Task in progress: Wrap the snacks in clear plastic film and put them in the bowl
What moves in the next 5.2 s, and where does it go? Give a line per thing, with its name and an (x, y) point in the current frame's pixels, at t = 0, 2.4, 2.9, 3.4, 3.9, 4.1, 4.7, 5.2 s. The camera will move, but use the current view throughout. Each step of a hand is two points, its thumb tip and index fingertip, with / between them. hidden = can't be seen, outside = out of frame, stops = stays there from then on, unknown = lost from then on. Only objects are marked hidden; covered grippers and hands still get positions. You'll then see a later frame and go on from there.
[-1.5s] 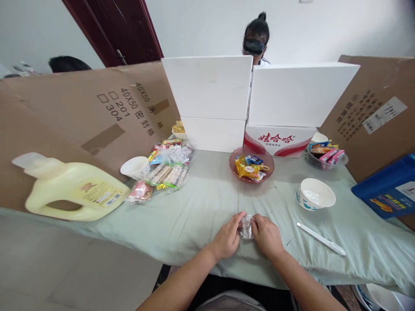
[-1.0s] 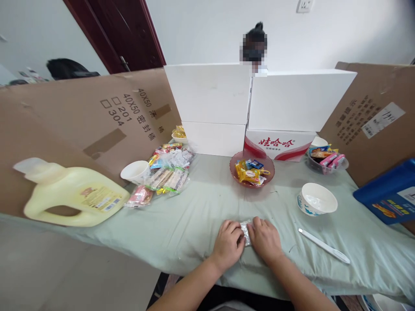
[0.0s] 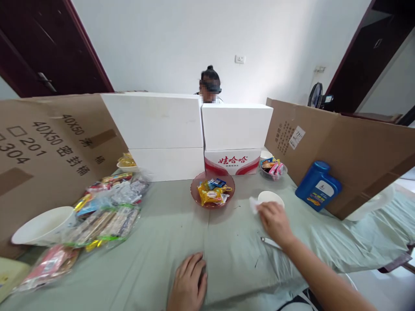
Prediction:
green-edged snack packet: (121, 223) (202, 248) (215, 258) (213, 260) (211, 259) (210, 260) (209, 266) (210, 265)
clear plastic film: (124, 225) (205, 240) (215, 253) (213, 256) (201, 259) (197, 261) (206, 284) (216, 282)
left hand: (203, 274)/(207, 265) (193, 247)/(198, 248) (209, 270)/(215, 261) (200, 278)/(197, 261) (168, 261)/(167, 262) (164, 265)/(163, 258) outside (191, 282)/(200, 279)

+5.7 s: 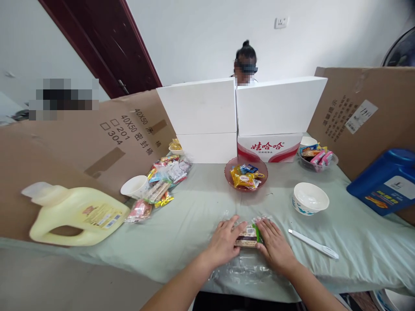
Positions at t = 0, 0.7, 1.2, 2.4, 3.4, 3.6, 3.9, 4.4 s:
green-edged snack packet: (248, 235) (241, 159) (249, 167) stops
clear plastic film: (244, 254) (234, 242) (238, 248) (241, 232) (242, 229) (244, 230) (245, 233) (243, 231)
left hand: (235, 242)/(245, 223) (235, 167)/(235, 159) (248, 233)/(250, 226) (208, 260)/(210, 260) (211, 216)/(210, 218) (220, 216)/(221, 216) (250, 244)/(252, 224) (238, 242)/(238, 216)
right hand: (257, 242)/(254, 222) (254, 244)/(252, 225) (256, 242)/(254, 222) (277, 254)/(269, 251) (274, 232)/(274, 220) (273, 232)/(272, 220) (277, 230)/(275, 223) (250, 237)/(252, 216)

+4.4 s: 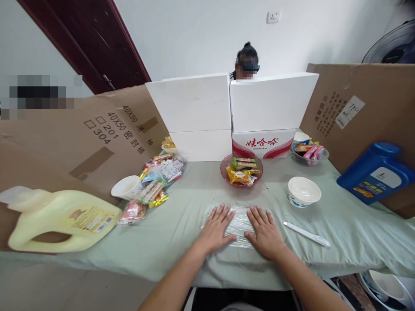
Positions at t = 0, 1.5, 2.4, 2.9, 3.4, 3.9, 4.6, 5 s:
clear plastic film: (239, 226) (237, 222) (239, 219) (243, 219) (251, 245) (248, 234) (244, 227) (244, 226)
left hand: (235, 237)/(234, 212) (204, 219)/(206, 220) (219, 217)/(220, 218) (235, 233)/(233, 214) (240, 225)/(240, 219) (244, 246)/(251, 240) (242, 238)/(245, 236) (241, 236)/(242, 230)
right hand: (246, 232)/(248, 212) (269, 222)/(267, 225) (255, 218)/(253, 210) (254, 230)/(258, 210) (286, 269)/(275, 259) (260, 234)/(258, 237) (247, 212)/(244, 206) (256, 222)/(245, 217)

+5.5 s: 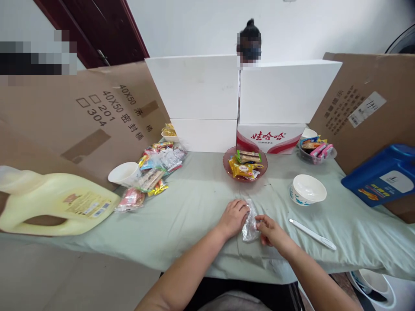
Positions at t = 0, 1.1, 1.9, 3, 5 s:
clear plastic film: (250, 221) (254, 229) (252, 222) (247, 222) hidden
green-edged snack packet: (150, 180) (150, 180) (150, 180) (150, 180) (210, 201)
clear plastic film: (148, 178) (148, 178) (148, 178) (148, 178) (211, 192)
left hand: (247, 214)/(251, 211) (253, 227)/(258, 214) (244, 224)/(256, 207) (234, 210)/(239, 203) (202, 208)/(210, 197)
right hand: (255, 224)/(253, 222) (261, 262)/(253, 243) (257, 216)/(254, 216) (243, 239)/(244, 214) (272, 238)/(269, 223)

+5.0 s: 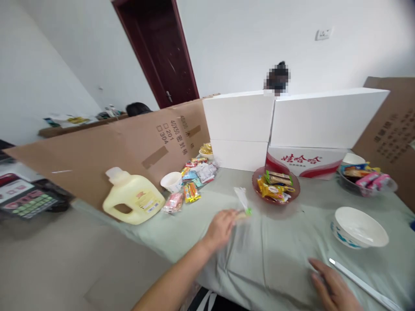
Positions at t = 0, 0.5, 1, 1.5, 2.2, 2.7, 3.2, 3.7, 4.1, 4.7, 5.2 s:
green-edged snack packet: (240, 216) (275, 257) (278, 260) (276, 259) (274, 257) (275, 252) (278, 263) (252, 214) (258, 165) (256, 180) (259, 182)
clear plastic film: (241, 207) (276, 250) (280, 254) (278, 254) (282, 256) (291, 268) (280, 281) (269, 258) (267, 248) (267, 249) (264, 259)
white plastic tongs: (364, 285) (364, 285) (360, 287) (356, 289) (369, 286) stops
left hand: (231, 221)/(238, 212) (268, 269)/(278, 261) (266, 268)/(274, 266) (264, 260)/(259, 243) (253, 255)/(254, 237) (284, 294)/(294, 284) (272, 267)/(284, 251) (255, 227)/(256, 209) (268, 168)/(257, 155) (258, 185)/(260, 170) (266, 197)/(266, 188)
right hand: (307, 276)/(303, 257) (288, 282)/(279, 269) (309, 268)/(300, 258) (347, 283)/(341, 276) (303, 269)/(298, 253) (298, 278)/(289, 275) (296, 268)/(284, 248) (290, 267)/(283, 250) stops

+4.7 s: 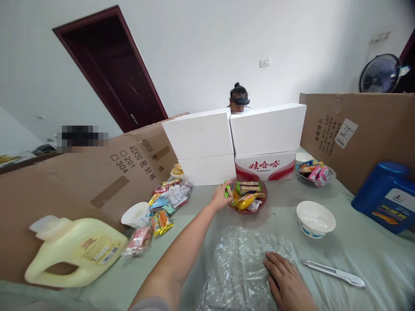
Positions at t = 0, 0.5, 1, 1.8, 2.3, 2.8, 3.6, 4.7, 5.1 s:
clear plastic film: (243, 266) (241, 278) (249, 280) (245, 284) (241, 274) (239, 268) (245, 268) (237, 275) (239, 278)
left hand: (231, 198)/(231, 183) (237, 210)/(236, 200) (207, 271)/(210, 252) (215, 280)/(214, 286) (213, 274)/(211, 280) (211, 250)/(212, 252) (249, 277)/(248, 250) (206, 268)/(203, 250) (200, 310)/(200, 297)
right hand: (269, 277)/(262, 262) (270, 277)/(262, 261) (294, 302)/(288, 268) outside/(283, 305) outside/(274, 305) (272, 260)/(272, 247) (251, 278)/(249, 255) (269, 249)/(266, 241) (282, 301)/(277, 284)

